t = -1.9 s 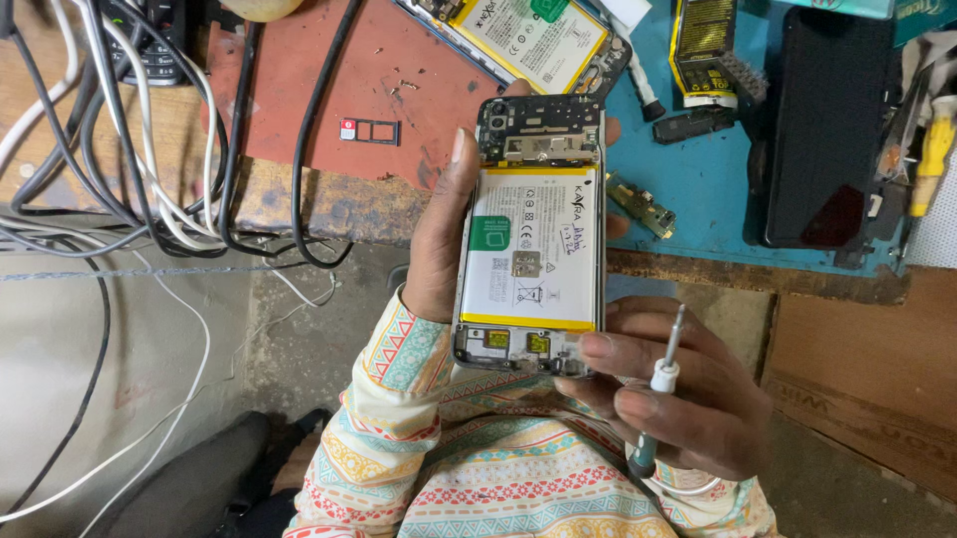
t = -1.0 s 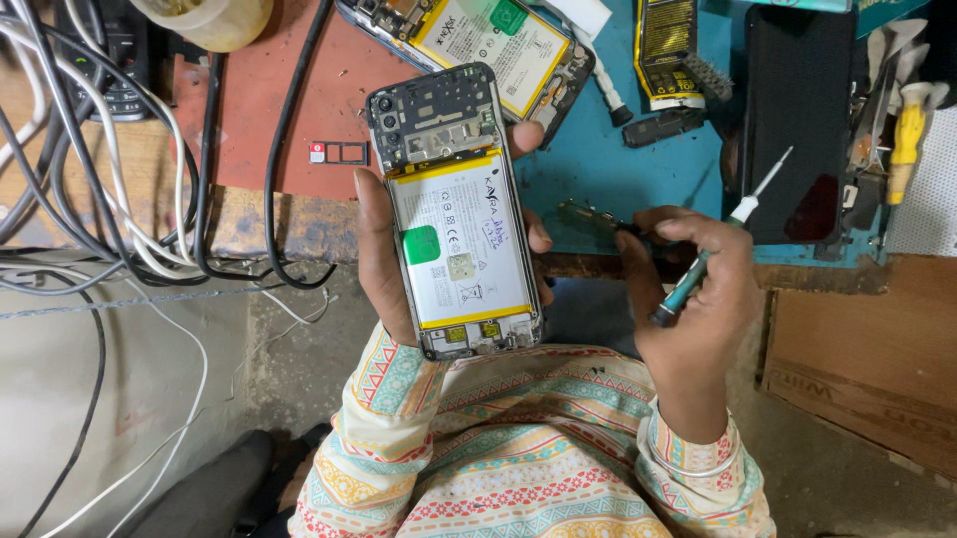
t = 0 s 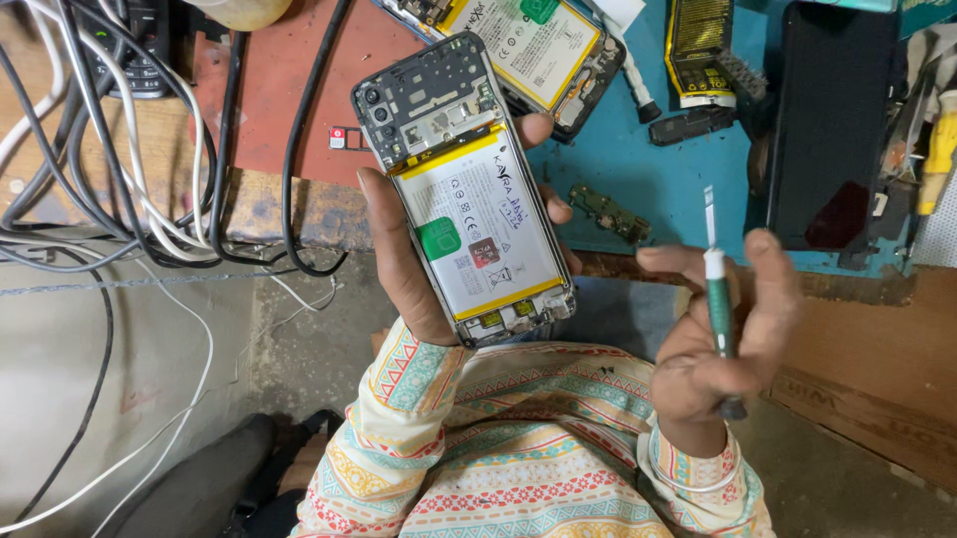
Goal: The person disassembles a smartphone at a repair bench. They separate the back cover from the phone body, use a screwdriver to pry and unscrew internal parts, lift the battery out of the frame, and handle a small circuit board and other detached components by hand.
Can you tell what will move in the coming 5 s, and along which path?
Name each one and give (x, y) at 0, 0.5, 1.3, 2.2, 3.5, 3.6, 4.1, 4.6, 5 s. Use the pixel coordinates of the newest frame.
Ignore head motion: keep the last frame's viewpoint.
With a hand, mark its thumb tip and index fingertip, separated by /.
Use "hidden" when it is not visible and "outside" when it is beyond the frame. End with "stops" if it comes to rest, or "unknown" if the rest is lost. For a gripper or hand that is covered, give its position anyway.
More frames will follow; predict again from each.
opened smartphone with handwriting on its battery: (464, 191) (464, 195) (462, 193) (451, 204) (442, 183) (441, 183) stops
green and white screwdriver: (719, 302) (677, 393) (646, 417) (653, 416) (617, 380) (615, 372) (598, 383) stops
left hand: (350, 176)/(494, 122) (347, 181)/(497, 124) (353, 181)/(492, 125) (346, 209)/(479, 139) (338, 209)/(459, 123) (336, 207)/(457, 126) (332, 213)/(451, 138) stops
right hand: (661, 311)/(703, 256) (603, 363)/(631, 338) (569, 364)/(599, 356) (580, 352)/(611, 349) (574, 349)/(587, 334) (575, 336)/(592, 326) (556, 362)/(568, 345) stops

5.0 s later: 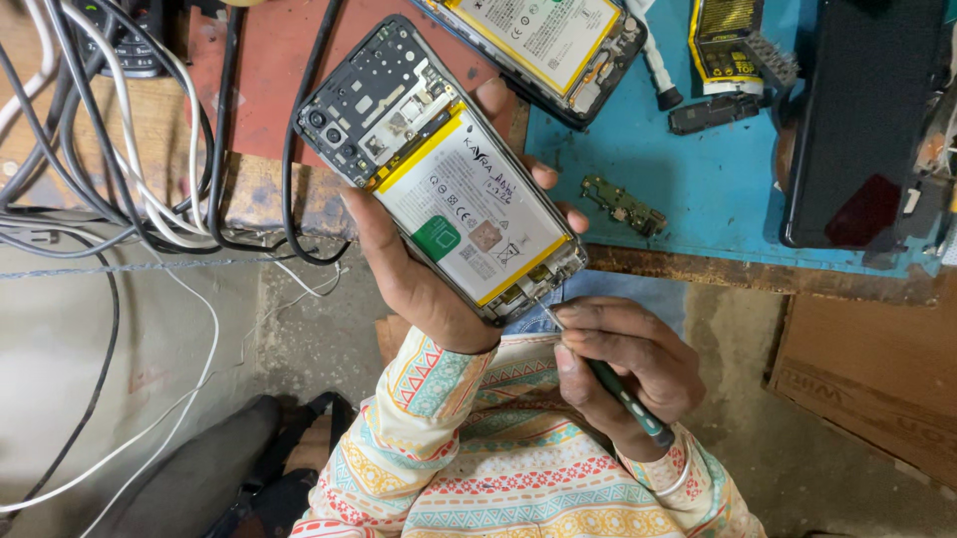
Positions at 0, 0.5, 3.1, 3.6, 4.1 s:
green and white screwdriver: (603, 374) (675, 385) hidden (701, 278) (679, 265)
left hand: (336, 202)/(461, 123) (340, 205)/(470, 103) (115, 209)/(102, 115) (482, 249)/(459, 230) (516, 248)/(499, 234)
right hand: (562, 352)/(574, 340) (751, 473)/(680, 365) unknown

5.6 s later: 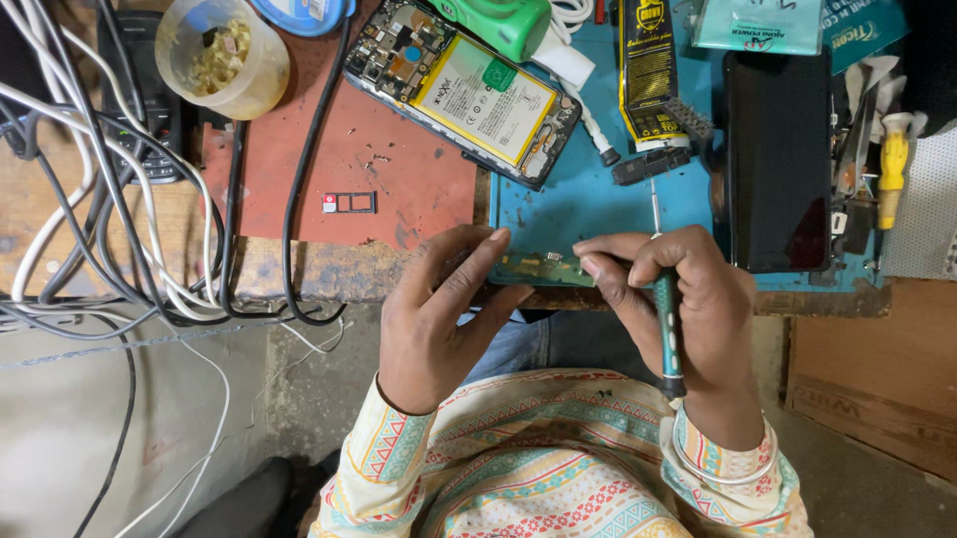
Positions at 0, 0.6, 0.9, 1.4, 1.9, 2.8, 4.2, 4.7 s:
green and white screwdriver: (664, 291) (701, 303) (595, 254) (572, 221) stops
small black cleaning brush: (689, 121) (689, 121) (689, 121) (689, 121) (701, 111) (788, 22) (589, 237) (553, 228)
black smartphone with dark screen: (778, 161) (778, 161) (778, 161) (778, 161) (778, 161) (761, 150) (793, 155) (793, 155)
left hand: (522, 292)/(502, 233) (527, 300)/(515, 264) (524, 302)/(513, 264) (532, 297)/(516, 267) (537, 296)/(518, 267) (536, 289)/(518, 260) (545, 289)/(524, 267) (539, 290)/(520, 268)
right hand: (601, 261)/(646, 265) (683, 257)/(701, 246) (599, 272)/(622, 248) (690, 175)/(718, 151) (721, 141)/(735, 130) (815, 68)/(821, 50) (608, 282)/(608, 251) (586, 256)/(584, 227)

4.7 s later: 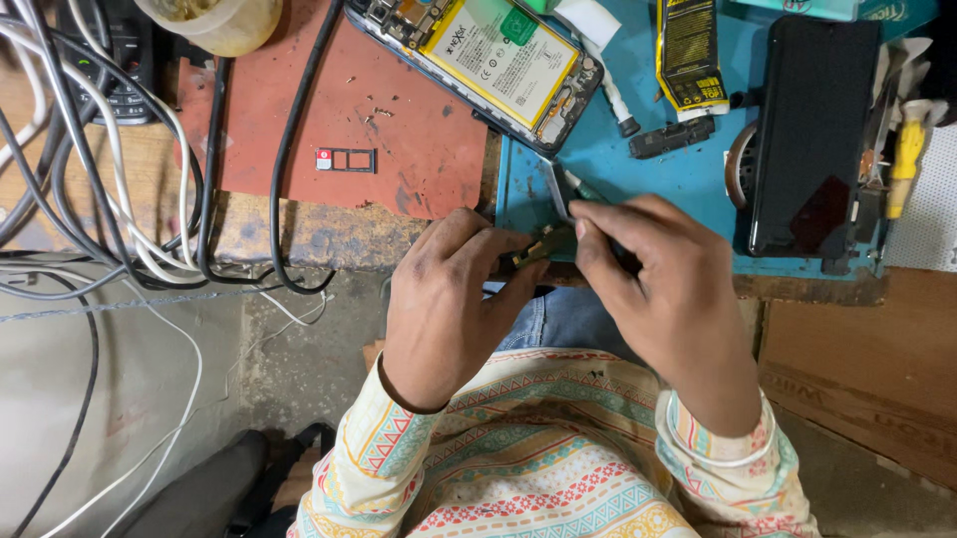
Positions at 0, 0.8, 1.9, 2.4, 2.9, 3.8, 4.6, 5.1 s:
small green circuit board: (544, 245) (556, 236) (558, 237) (559, 237) (556, 235) (555, 238) (558, 229) (557, 230)
small black cleaning brush: (565, 202) (627, 203) (598, 207) (591, 208) (592, 241) (609, 204) (753, 122) (846, 122)
left hand: (535, 268)/(517, 245) (543, 263)/(523, 241) (548, 266)/(527, 233) (551, 267)/(529, 233) (546, 262)/(528, 236) (545, 264)/(529, 240) (541, 257)/(526, 213) (536, 260)/(524, 220)
right hand: (587, 235)/(586, 205) (634, 246)/(640, 215) (621, 235)/(634, 209) (618, 232)/(625, 209) (618, 253)/(623, 224) (614, 232)/(619, 210) (762, 174)/(780, 148) (789, 189)/(771, 143)

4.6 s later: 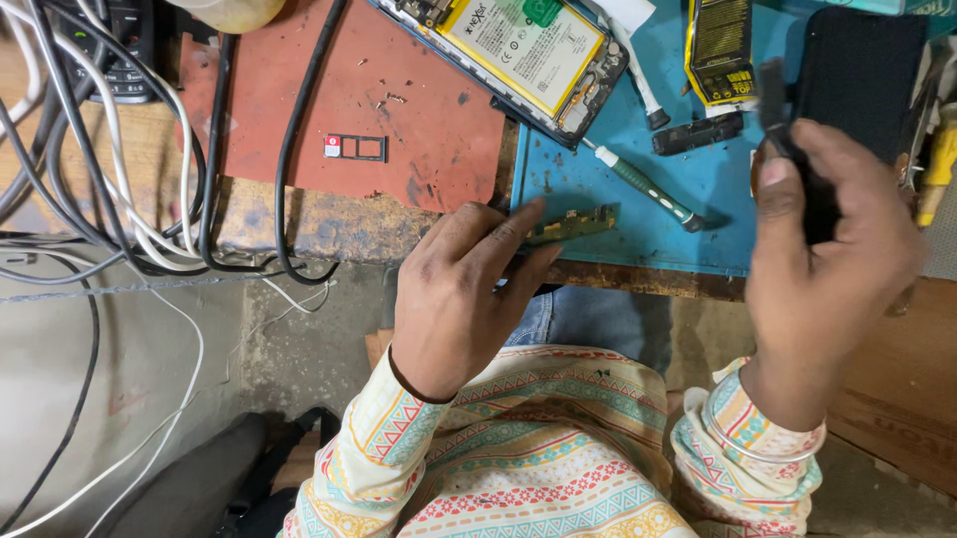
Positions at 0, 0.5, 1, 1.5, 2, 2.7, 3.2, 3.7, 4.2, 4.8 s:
small black cleaning brush: (779, 120) (877, 122) (774, 85) (772, 117) (633, 220) (680, 214) (670, 230) (606, 207) (601, 208) (591, 213)
black plastic speaker cover strip: (697, 133) (697, 133) (695, 137) (700, 155) (585, 229) (598, 243) (591, 241) (567, 253) (565, 255) (550, 253)
left hand: (550, 253)/(537, 207) (546, 255)/(535, 214) (545, 253)/(533, 213) (554, 255)/(534, 208) (541, 244)/(531, 219) (542, 252)/(536, 215) (551, 258)/(535, 210) (545, 255)/(544, 226) (546, 252)/(544, 215) (525, 243)/(535, 218)
right hand: (784, 174)/(805, 148) (810, 190)/(795, 142) (730, 166)/(745, 127) (735, 191)/(751, 176) (615, 231)/(628, 236) (635, 239)/(674, 254) (632, 250)/(672, 271) (575, 261)/(595, 225) (573, 259)/(587, 228) (563, 264)/(578, 235)

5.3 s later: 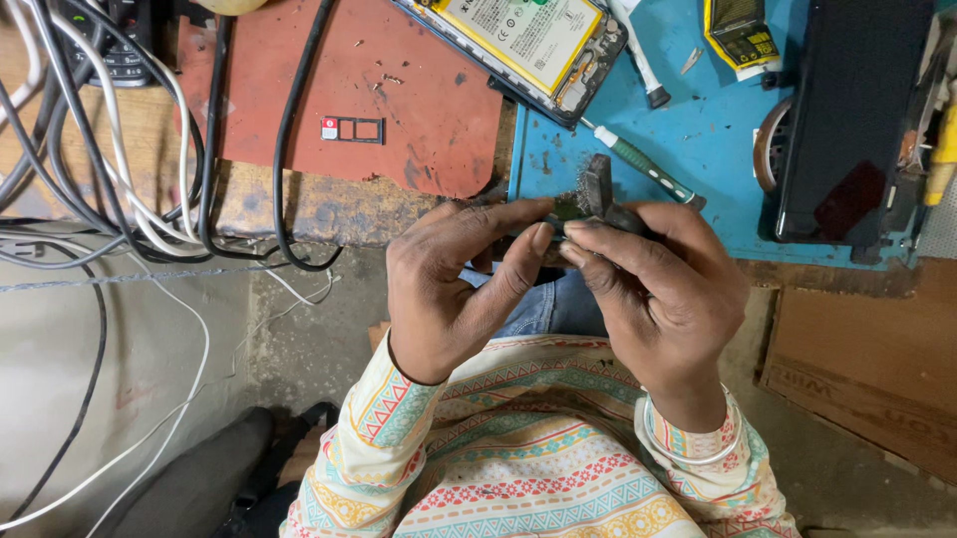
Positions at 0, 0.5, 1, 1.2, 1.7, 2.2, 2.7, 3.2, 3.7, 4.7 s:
small black cleaning brush: (603, 196) (598, 200) (600, 194) (599, 198) (597, 201) (589, 208) (598, 203) (590, 217) (656, 217) (552, 241)
black plastic speaker cover strip: (556, 230) (552, 231) (553, 226) (553, 231) (549, 234) (542, 233) (547, 234) (534, 248) (582, 246) (543, 195)
left hand: (545, 237)/(541, 200) (536, 237)/(535, 204) (540, 243)/(531, 203) (538, 239)/(533, 201) (536, 240)/(532, 204) (513, 237)/(522, 203) (538, 247)/(522, 211) (510, 256)/(492, 242) (534, 293)/(494, 253) (532, 238)/(512, 213)
right hand: (571, 247)/(585, 220) (567, 251)/(580, 221) (565, 249)/(582, 221) (563, 251)/(582, 224) (561, 252)/(576, 220) (556, 255)/(571, 225) (558, 256)/(578, 226) (549, 270)/(573, 242) (593, 265)/(625, 240) (576, 275)/(584, 242)

